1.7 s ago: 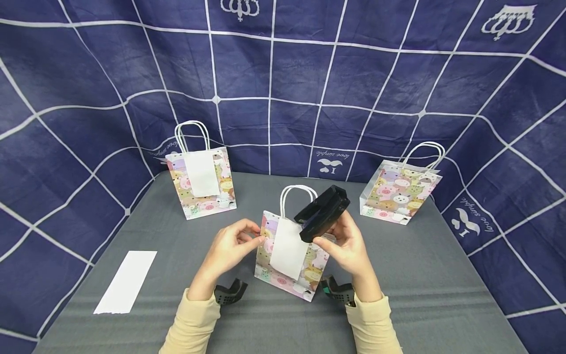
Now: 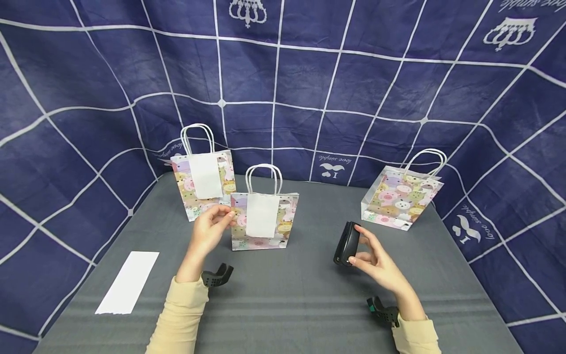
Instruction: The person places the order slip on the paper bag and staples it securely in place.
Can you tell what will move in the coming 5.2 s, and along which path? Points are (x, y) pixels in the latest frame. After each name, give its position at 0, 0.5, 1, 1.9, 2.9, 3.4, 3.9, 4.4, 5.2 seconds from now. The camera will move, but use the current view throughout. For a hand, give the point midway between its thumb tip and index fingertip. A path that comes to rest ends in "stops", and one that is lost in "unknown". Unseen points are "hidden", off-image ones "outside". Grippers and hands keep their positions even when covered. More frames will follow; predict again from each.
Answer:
black stapler: (347, 244) (354, 264) (356, 270) stops
patterned paper bag with stapled slip: (263, 220) (257, 212) (255, 209) stops
white paper order slip: (128, 282) (128, 282) (128, 282) (128, 282) (128, 282) (128, 282) (128, 282) (128, 282) (150, 277)
left hand: (228, 214) (222, 206) (220, 203) (217, 202) (186, 219) (156, 240) (136, 261) (126, 279) (120, 284)
right hand: (353, 246) (359, 263) (361, 269) (364, 268) (400, 231) (419, 217) (427, 212) (428, 211) (422, 214)

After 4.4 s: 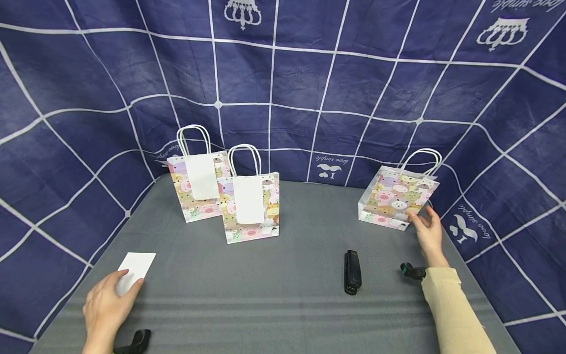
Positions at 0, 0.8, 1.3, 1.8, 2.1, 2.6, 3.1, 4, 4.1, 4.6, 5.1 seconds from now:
patterned paper gift bag: (397, 198) (397, 198) (397, 198) (395, 198) (393, 197) (390, 191) (381, 191) (356, 203) (351, 205) (334, 216) (318, 224)
white paper order slip: (133, 273) (132, 275) (131, 275) (134, 273) (140, 273) (149, 268) (158, 272) (200, 231) (205, 230) (228, 226) (250, 223)
left hand: (122, 280) (116, 285) (114, 285) (114, 285) (118, 283) (126, 280) (152, 267) (186, 232) (191, 230) (216, 224) (238, 221)
right hand: (424, 211) (419, 213) (417, 216) (412, 217) (411, 217) (407, 212) (400, 211) (377, 222) (373, 224) (357, 232) (342, 238)

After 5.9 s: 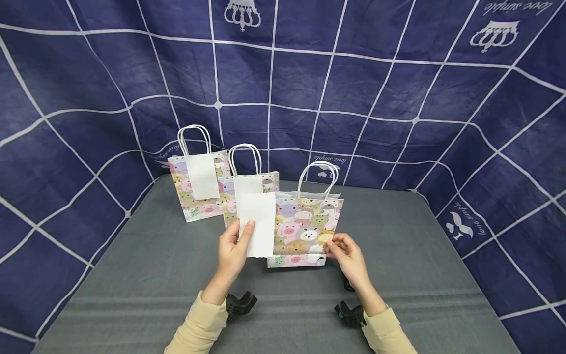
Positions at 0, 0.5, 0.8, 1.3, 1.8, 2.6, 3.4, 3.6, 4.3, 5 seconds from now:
patterned paper gift bag: (303, 230) (301, 232) (302, 232) (298, 236) (290, 237) (286, 243) (286, 244) (285, 244) stops
white paper order slip: (256, 224) (264, 227) (267, 228) (269, 230) (271, 229) (272, 233) (276, 238) (278, 239) (284, 240) (285, 242)
left hand: (248, 226) (255, 231) (258, 231) (261, 231) (258, 233) (259, 228) (264, 235) (265, 237) (264, 240) (263, 245)
right hand: (326, 244) (325, 246) (325, 245) (321, 249) (314, 255) (309, 261) (298, 226) (298, 228) (300, 230) (302, 234)

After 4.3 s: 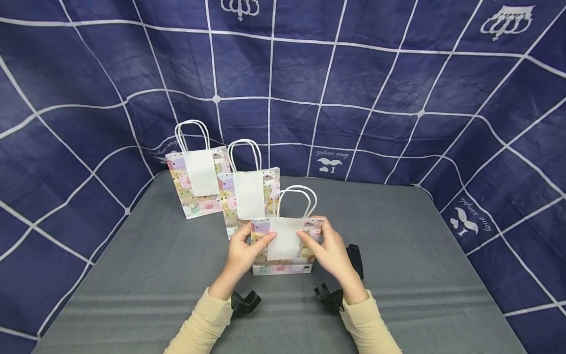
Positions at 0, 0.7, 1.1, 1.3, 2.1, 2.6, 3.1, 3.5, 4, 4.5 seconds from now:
right hand: (301, 229) (303, 233) (329, 228) (341, 233) (356, 246) (352, 253) (351, 254) (348, 254) (346, 245) (340, 222)

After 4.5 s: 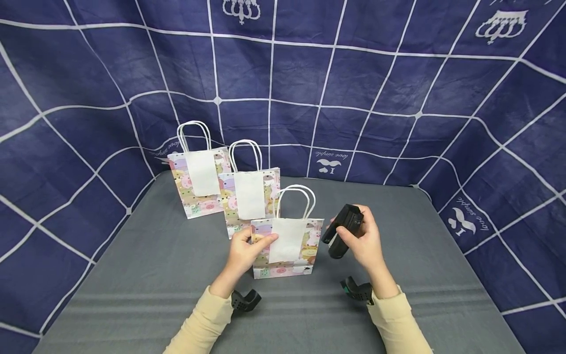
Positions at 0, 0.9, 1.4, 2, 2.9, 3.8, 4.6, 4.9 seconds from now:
black stapler: (343, 230) (296, 208) (290, 208) (286, 206) (282, 205) (285, 209) stops
left hand: (262, 244) (263, 245) (266, 244) (265, 245) (281, 226) stops
right hand: (339, 220) (295, 202) (286, 199) (280, 201) (279, 203) (293, 202) (289, 224) (289, 224)

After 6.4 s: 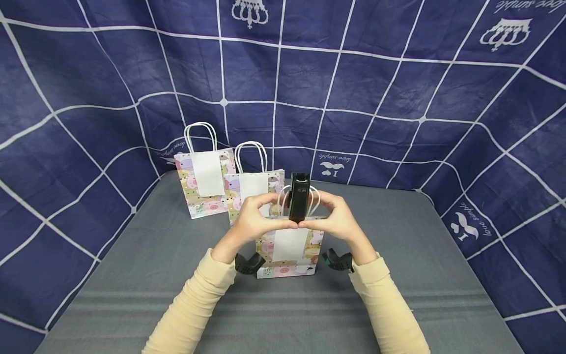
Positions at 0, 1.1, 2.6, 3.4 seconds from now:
black stapler: (299, 198) (305, 191) (355, 207) (352, 242)
left hand: (290, 217) (287, 204) (244, 214) (245, 231)
right hand: (299, 215) (303, 198) (366, 208) (358, 242)

